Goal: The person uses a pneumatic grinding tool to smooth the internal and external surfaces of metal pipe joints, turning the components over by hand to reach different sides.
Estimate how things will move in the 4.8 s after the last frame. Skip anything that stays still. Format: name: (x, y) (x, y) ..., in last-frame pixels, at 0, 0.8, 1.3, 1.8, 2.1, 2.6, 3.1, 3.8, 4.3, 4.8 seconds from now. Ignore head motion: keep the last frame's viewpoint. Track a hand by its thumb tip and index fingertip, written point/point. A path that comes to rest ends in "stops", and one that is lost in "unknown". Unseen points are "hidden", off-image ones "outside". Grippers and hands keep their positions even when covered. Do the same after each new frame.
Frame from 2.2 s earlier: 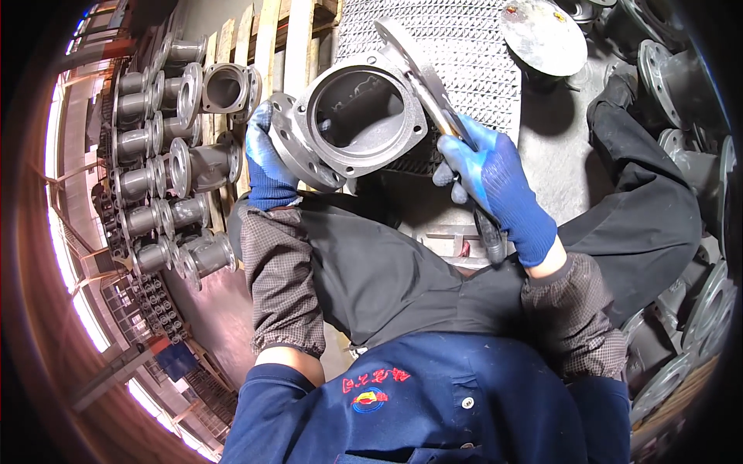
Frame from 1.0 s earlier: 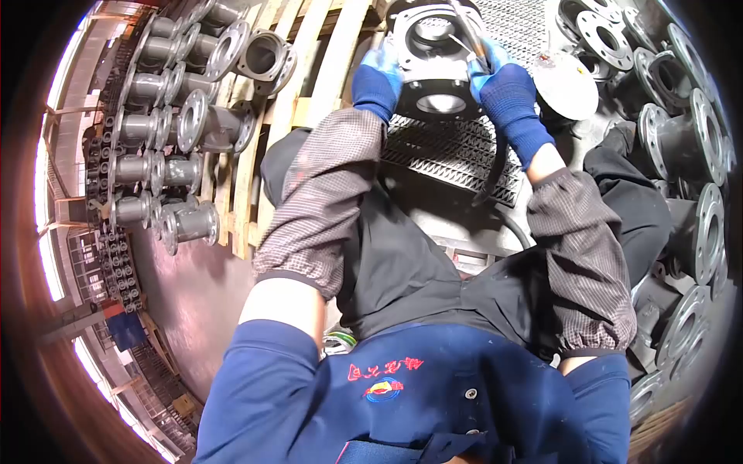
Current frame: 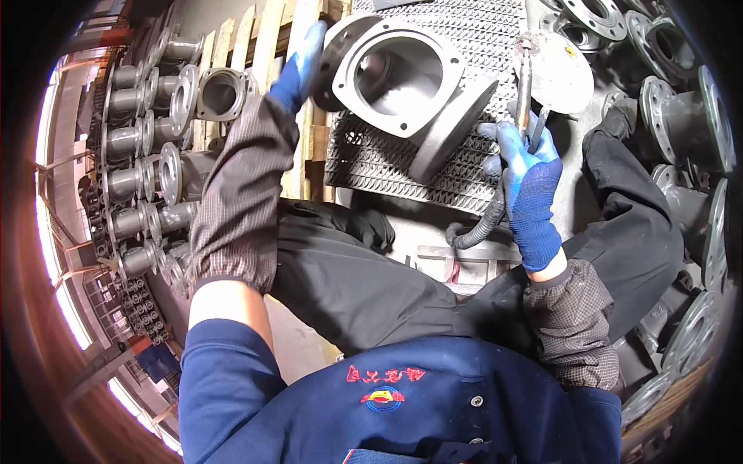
gray flanged pipe joint: (404, 93) (384, 167) (406, 153) (415, 130) (412, 109) (392, 112) (395, 104) (403, 104) (412, 114) (384, 144)
pneumatic grinder with hose: (522, 104) (495, 126) (516, 205) (509, 117) (501, 114) (501, 206) (501, 219) (500, 211) (518, 186) (477, 156)
thin metal scraper blade: (539, 130) (520, 122) (532, 141) (536, 123) (526, 128) hidden hidden hidden (540, 170) (487, 131)
left hand: (320, 25)/(345, 34) (292, 152)/(304, 129) (344, 167)/(308, 118) (365, 87)/(337, 56) (335, 101)/(310, 73) (311, 124)/(307, 89) (331, 98)/(308, 65) (354, 89)/(318, 69) (335, 98)/(313, 70) (297, 136)/(301, 111)
right hand: (505, 123)/(508, 112) (492, 146)/(481, 127) (503, 165)/(495, 150) (509, 141)/(499, 126) (497, 159)/(495, 129) (486, 183)/(475, 180) (480, 204)/(476, 182) (491, 209)/(480, 195) (527, 181)/(510, 180) (484, 144)/(480, 135)

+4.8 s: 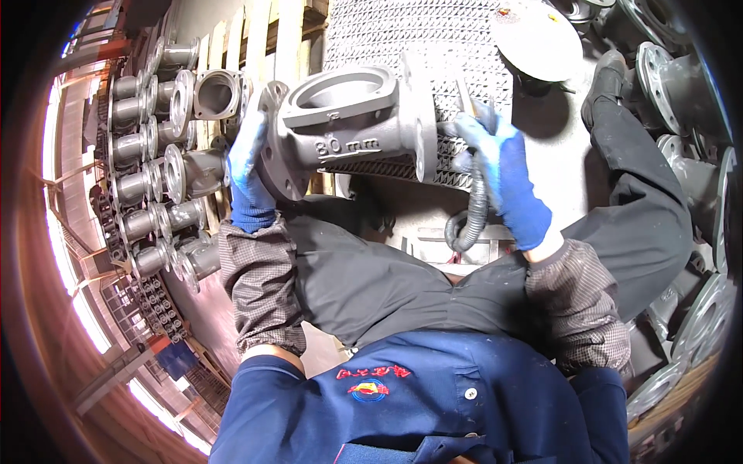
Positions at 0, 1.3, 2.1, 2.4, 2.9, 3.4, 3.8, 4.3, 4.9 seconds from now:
gray flanged pipe joint: (348, 125) (403, 130) (398, 130) (397, 134) (394, 139) (388, 142) (401, 135) (369, 149) (400, 134)
pneumatic grinder with hose: (459, 131) (511, 123) (475, 189) (472, 195) (470, 186) (469, 174) (475, 192) (467, 170) (359, 197)
thin metal scraper blade: (467, 104) (531, 139) (514, 209) (523, 206) (522, 185) (516, 174) (522, 203) (513, 172) (380, 188)
left hand: (278, 127)/(278, 103) (356, 177)/(354, 153) (344, 162)/(352, 148) (342, 164)/(351, 146) (319, 139)/(349, 127) (309, 137)/(348, 112) (315, 133)/(348, 118) (296, 144)/(332, 127) (314, 137)/(345, 113)
right hand: (462, 117)/(462, 110) (502, 138)/(507, 122) (473, 215)/(478, 183) (476, 215)/(467, 198) (475, 205)/(463, 190) (481, 194)/(463, 182) (488, 214)/(463, 195) (474, 190)/(459, 179) (360, 214)/(363, 217)

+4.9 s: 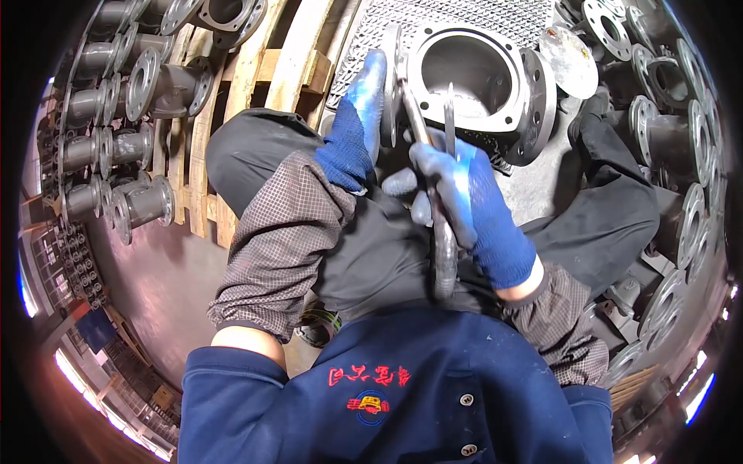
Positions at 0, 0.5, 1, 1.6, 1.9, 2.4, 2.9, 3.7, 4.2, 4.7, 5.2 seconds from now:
gray flanged pipe joint: (467, 87) (467, 85) (465, 90) (436, 109) (436, 104) (443, 63) (459, 50) (465, 68) (458, 73) (461, 73) (474, 70)
pneumatic grinder with hose: (420, 130) (415, 125) (618, 85) (529, 88) (527, 76) (536, 72) (520, 113) (534, 98) (506, 127) (508, 121) (522, 121)
thin metal scraper blade: (449, 125) (447, 115) (636, 118) (552, 95) (548, 81) (551, 76) (541, 84) (548, 85) (528, 145) (529, 141) (548, 134)
left hand: (378, 56)/(409, 50) (382, 54)/(413, 56) (379, 46)/(409, 50) (348, 80)/(349, 48) (361, 84)/(375, 44) (419, 28)/outside (410, 3)/outside (403, 40)/(437, 16) (390, 47)/(422, 10) (387, 35)/outside (416, 39)/outside
right hand: (423, 146)/(411, 154) (417, 140)/(402, 151) (607, 98)/(591, 96) (523, 101)/(516, 89) (524, 78)/(515, 75) (530, 74)/(522, 74) (522, 80)/(511, 74) (529, 87)/(521, 76) (509, 144)/(492, 131) (509, 140)/(494, 132) (521, 139)/(509, 125)

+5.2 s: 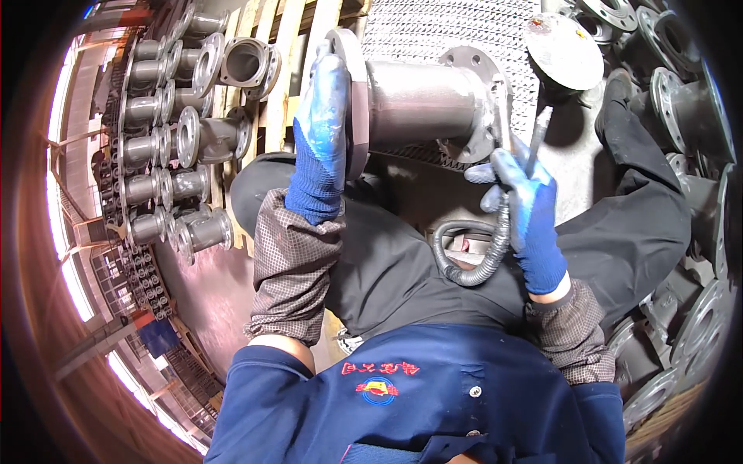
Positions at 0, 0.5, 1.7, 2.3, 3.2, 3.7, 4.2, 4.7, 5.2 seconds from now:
gray flanged pipe joint: (418, 102) (414, 101) (380, 126) (404, 109) (395, 77) (400, 77) (493, 85) (458, 89) (394, 65)
pneumatic grinder with hose: (505, 133) (521, 127) (483, 81) (508, 68) (480, 27) (453, 41) (575, 37) (529, 10) (528, 62)
thin metal scraper blade: (536, 142) (541, 117) (508, 89) (531, 73) (515, 43) (478, 69) (607, 63) (566, 25) (590, 79)
left hand: (357, 92)/(344, 49) (363, 80)/(314, 48) (295, 102)/(299, 87) (305, 65)/(317, 48) (308, 22)/(325, 26) (296, 42)/(303, 36) (412, 75)/(404, 75) (408, 41)/(402, 20) (307, 72)/(319, 82)
right hand: (501, 154)/(496, 140) (514, 126)/(512, 127) (471, 101)/(474, 89) (498, 84)/(502, 71) (458, 65)/(472, 34) (441, 92)/(461, 50) (573, 78)/(572, 48) (539, 55)/(532, 31) (572, 94)/(526, 94)

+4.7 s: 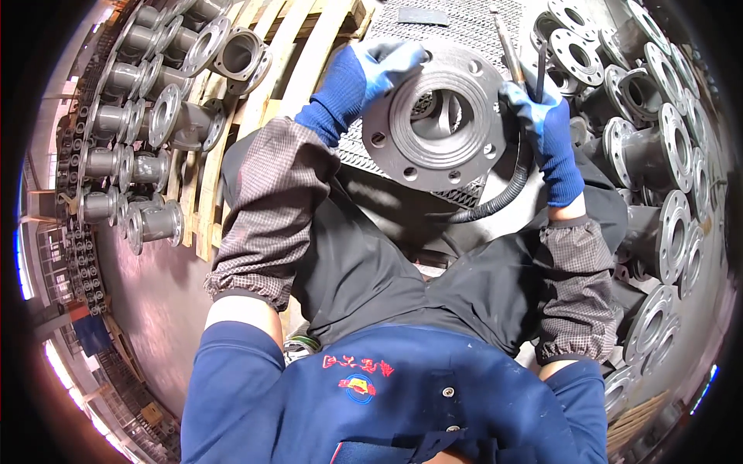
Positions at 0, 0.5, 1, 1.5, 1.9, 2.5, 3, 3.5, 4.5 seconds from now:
gray flanged pipe joint: (435, 116) (381, 86) (431, 97) (431, 97) (431, 97) (431, 97) (431, 97) (431, 97) (405, 77)
pneumatic grinder with hose: (512, 60) (512, 102) (467, 103) outside outside (427, 31) (524, 189) (498, 163) hidden
thin metal scraper blade: (540, 75) (554, 117) (495, 151) (530, 181) hidden hidden hidden hidden hidden
left hand: (410, 66)/(407, 48) (308, 74)/(313, 86) (467, 118)/(482, 133) (414, 20)/outside outside outside (518, 182)/(522, 192) (505, 157)/(503, 156) (364, 43)/(368, 50)
right hand: (512, 97)/(510, 77) (538, 127)/(500, 124) (465, 170)/(453, 169) (511, 197)/(500, 193) (680, 261)/(678, 240) (490, 301)/(489, 301) (481, 354)/(476, 354) (496, 362)/(489, 361) (460, 62)/(454, 46)

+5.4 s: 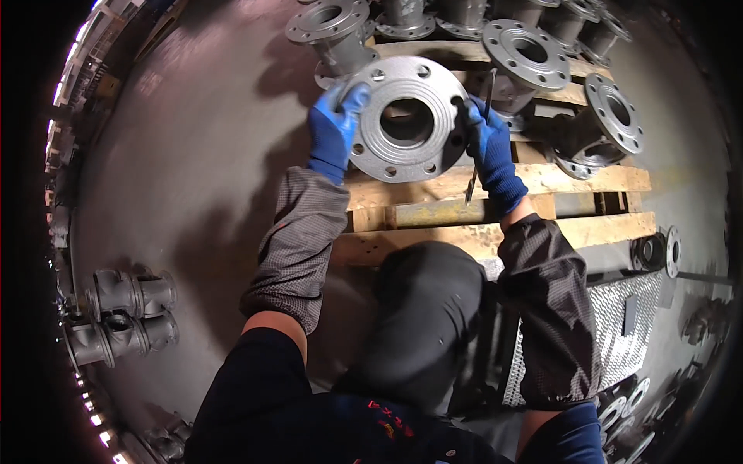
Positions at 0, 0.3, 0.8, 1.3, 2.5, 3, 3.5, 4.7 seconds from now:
gray flanged pipe joint: (404, 119) (366, 102) (337, 101) (331, 93) hidden hidden hidden hidden
thin metal scraper blade: (483, 128) (420, 63) (417, 139) (570, 180) outside outside outside (592, 409)
gray flanged pipe joint: outside outside outside outside outside outside outside (568, 359)
left hand: (365, 92)/(364, 85) (314, 93)/(324, 92) (281, 95)/(294, 95) (362, 88)/(347, 56) (621, 433)/(626, 426) outside outside (604, 339)/(593, 321)
right hand: (465, 108)/(458, 98) (411, 66)/(412, 52) (393, 109)/(386, 107) (564, 192)/(565, 169) outside outside outside (586, 401)/(577, 401)

